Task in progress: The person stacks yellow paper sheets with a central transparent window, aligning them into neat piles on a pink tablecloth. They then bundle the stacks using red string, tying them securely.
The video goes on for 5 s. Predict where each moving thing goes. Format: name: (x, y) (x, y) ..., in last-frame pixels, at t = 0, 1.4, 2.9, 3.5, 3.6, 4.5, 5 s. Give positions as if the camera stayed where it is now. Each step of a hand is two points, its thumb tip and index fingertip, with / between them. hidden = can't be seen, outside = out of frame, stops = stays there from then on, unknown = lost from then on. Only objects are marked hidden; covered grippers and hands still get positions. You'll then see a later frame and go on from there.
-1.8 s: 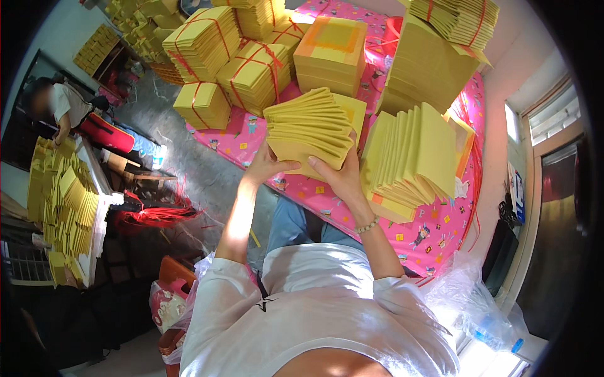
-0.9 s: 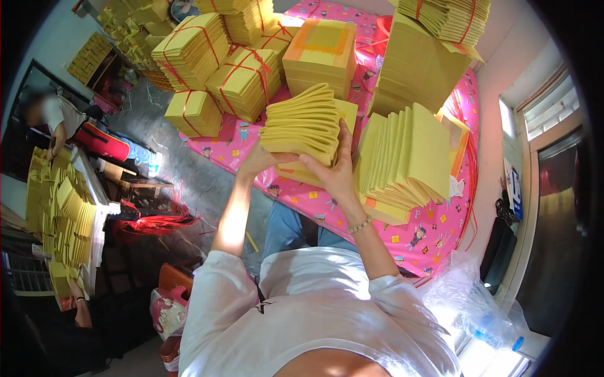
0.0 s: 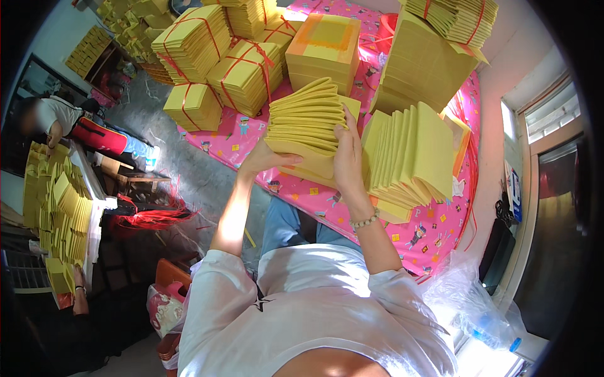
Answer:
stack of folded yellow paper: (305, 121) (402, 157) (407, 146) (318, 135) (318, 130) (354, 157) (354, 157)
folded yellow paper packet: hidden hidden (466, 189) (466, 189) (466, 189) (483, 200) (393, 240)
left hand: (300, 160)/(295, 128) (379, 136)/(365, 98) (328, 111)/(334, 94) (280, 124)/(288, 125) (277, 121)/(286, 121) (300, 96)/(284, 68) (409, 215)/(435, 147)
right hand: (338, 126)/(343, 105) (387, 151)/(433, 87) (443, 107)/(424, 92) (436, 222)/(452, 219) (432, 218)/(455, 214) (484, 217)/(500, 211) (434, 226)/(437, 214)

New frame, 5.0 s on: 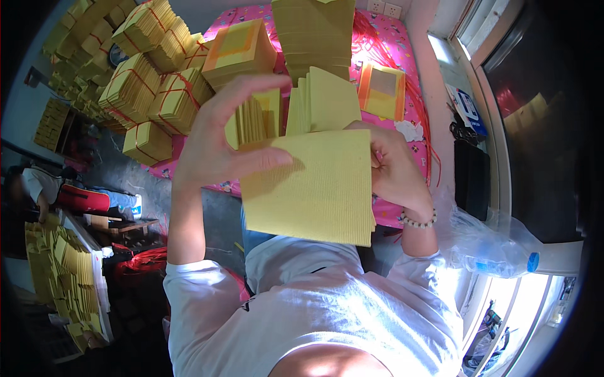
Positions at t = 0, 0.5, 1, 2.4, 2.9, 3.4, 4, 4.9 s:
folded yellow paper packet: (310, 187) (300, 172) (324, 194) (352, 158) (330, 101) (329, 107) stops
stack of folded yellow paper: (324, 104) (324, 104) (324, 104) (324, 104) (324, 104) (324, 104) (317, 139) (329, 135)
left hand: (287, 150)/(288, 84) (289, 187)/(286, 164) (313, 201)/(312, 190) (320, 139)/(345, 128) (302, 134)/(300, 104) (301, 132)/(298, 109) (325, 140)/(323, 107) (338, 107)/(330, 75)
right hand: (351, 160)/(345, 146) (379, 160)/(372, 129) (329, 200)/(341, 183) (376, 141)/(368, 113) (350, 106)/(359, 89) (346, 112)/(355, 95) (346, 128)/(364, 97) (328, 143)/(352, 109)

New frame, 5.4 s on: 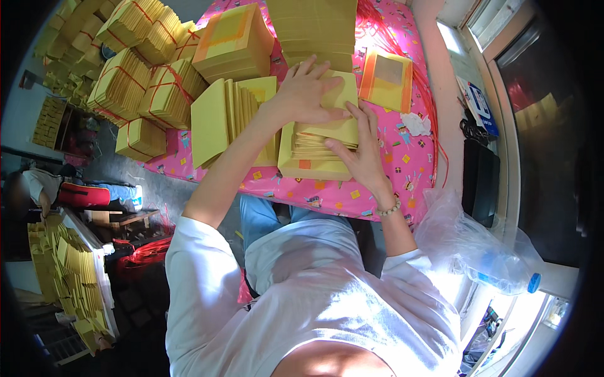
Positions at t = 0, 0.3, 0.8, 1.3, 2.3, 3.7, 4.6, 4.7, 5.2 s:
stack of folded yellow paper: (219, 121) (219, 121) (219, 121) (219, 121) (220, 130) (221, 130) (338, 83) stops
folded yellow paper packet: (328, 106) (328, 101) (325, 99) (324, 102) (311, 83) (311, 83) hidden hidden hidden
stack of folded yellow paper: (321, 143) (319, 144) (321, 148) (321, 150) (334, 143) (333, 141) (333, 148) (334, 148) (327, 149)
left hand: (341, 116)/(338, 79) (341, 106)/(335, 72) (308, 115)/(302, 94) (314, 123)/(302, 99) (326, 132)/(321, 120) (325, 134)/(319, 124) (321, 133)/(306, 107) (320, 133)/(293, 105) (317, 138)/(279, 92)
right hand: (327, 141)/(355, 102) (335, 127)/(359, 95) (336, 127)/(358, 95) (335, 129)/(357, 95) (216, 108)/(240, 107) (215, 116)/(227, 107) (355, 56)/(342, 61) (354, 57)/(342, 62) (348, 62)/(340, 66)

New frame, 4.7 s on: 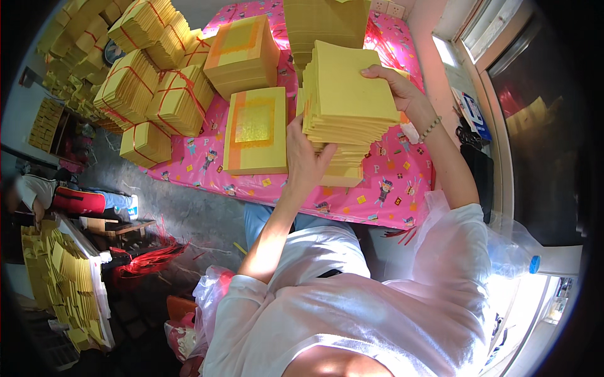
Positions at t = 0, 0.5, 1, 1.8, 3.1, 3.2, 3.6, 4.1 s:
left hand: (331, 141)/(307, 114) (330, 144)/(295, 100) (342, 134)/(330, 89) (286, 96)/(296, 90) (304, 94)/(303, 79) (310, 103)/(304, 82) (296, 80)/(306, 74) (300, 104)/(297, 88)
right hand: (364, 71)/(350, 75) (358, 75)/(348, 79) (358, 70)/(360, 82) (383, 101)/(362, 101) (385, 101)/(361, 98) (384, 102)/(364, 98) (387, 98)/(368, 90) (384, 102)/(368, 98)

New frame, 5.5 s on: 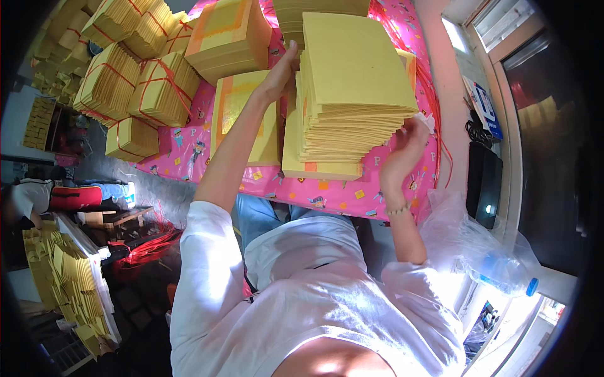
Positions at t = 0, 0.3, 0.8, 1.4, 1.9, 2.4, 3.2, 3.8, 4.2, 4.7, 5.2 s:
left hand: (296, 38)/(317, 52) (313, 37)/(322, 53) (314, 40)/(322, 49) (309, 36)/(328, 54) (308, 38)/(327, 54) (316, 49)/(327, 62) (305, 47)/(320, 58) (296, 47)/(312, 57) (285, 59)/(311, 68) (275, 67)/(300, 63) (313, 154)/(289, 126)
right hand: (412, 131)/(404, 119) (326, 182)/(325, 176) (319, 173)/(316, 165) (319, 177)/(312, 164) (316, 174)/(310, 159) (315, 169)/(315, 163) (313, 169)/(312, 162) (308, 167)/(308, 163) (301, 166)/(299, 161) (373, 166)/(373, 157) (364, 124)/(359, 118)

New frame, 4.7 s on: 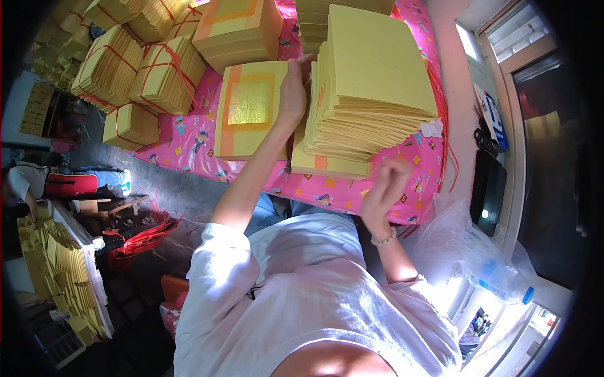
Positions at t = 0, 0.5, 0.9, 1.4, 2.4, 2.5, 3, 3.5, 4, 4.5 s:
stack of folded yellow paper: (377, 72) (365, 68) (367, 67) (368, 67) (382, 75) (383, 76) (387, 75) (394, 76) (387, 73) (386, 72)
left hand: (289, 58)/(313, 56) (325, 151)/(300, 121) (332, 151)/(302, 118) (330, 152)/(306, 107) (330, 33)/(345, 50) (328, 35)/(347, 49) (330, 37)/(344, 50) (311, 46)/(329, 51) (313, 71)/(324, 64) (317, 74)/(323, 67)
right hand: (385, 168)/(385, 158) (374, 123)/(369, 116) (380, 120)/(373, 109) (401, 106)/(381, 98) (335, 164)/(335, 159) (335, 162)/(335, 159) (334, 160)/(335, 158) (420, 130)/(409, 119) unknown

